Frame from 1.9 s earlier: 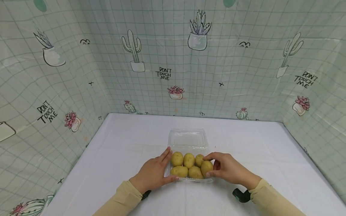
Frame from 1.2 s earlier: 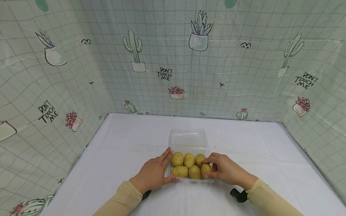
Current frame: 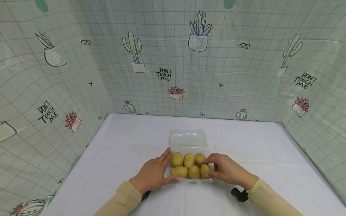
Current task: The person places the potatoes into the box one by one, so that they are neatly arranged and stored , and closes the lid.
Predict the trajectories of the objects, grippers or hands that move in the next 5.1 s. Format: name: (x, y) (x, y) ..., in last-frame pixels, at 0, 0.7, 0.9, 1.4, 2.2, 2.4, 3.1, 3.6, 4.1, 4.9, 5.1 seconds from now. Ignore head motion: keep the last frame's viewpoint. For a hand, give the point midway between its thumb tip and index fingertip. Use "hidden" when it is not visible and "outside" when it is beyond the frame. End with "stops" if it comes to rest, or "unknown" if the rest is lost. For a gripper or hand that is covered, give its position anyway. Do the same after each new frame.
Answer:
right hand: (204, 169) (204, 168) (205, 166) (207, 161) (206, 149) (206, 148) (207, 143) (208, 143) (209, 142) (212, 145) (213, 147)

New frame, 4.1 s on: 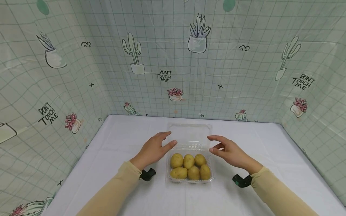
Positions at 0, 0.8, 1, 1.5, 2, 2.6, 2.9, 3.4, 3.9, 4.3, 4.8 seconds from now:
clear plastic clamshell box: (189, 155) (190, 157) (189, 158) (189, 160) (190, 162) (190, 163) stops
left hand: (175, 137) (174, 141) (174, 144) (173, 151) (174, 156) (173, 159) stops
right hand: (209, 143) (212, 146) (213, 148) (215, 154) (216, 155) (215, 156) (215, 157) (215, 161) (215, 162) (212, 161) (211, 163)

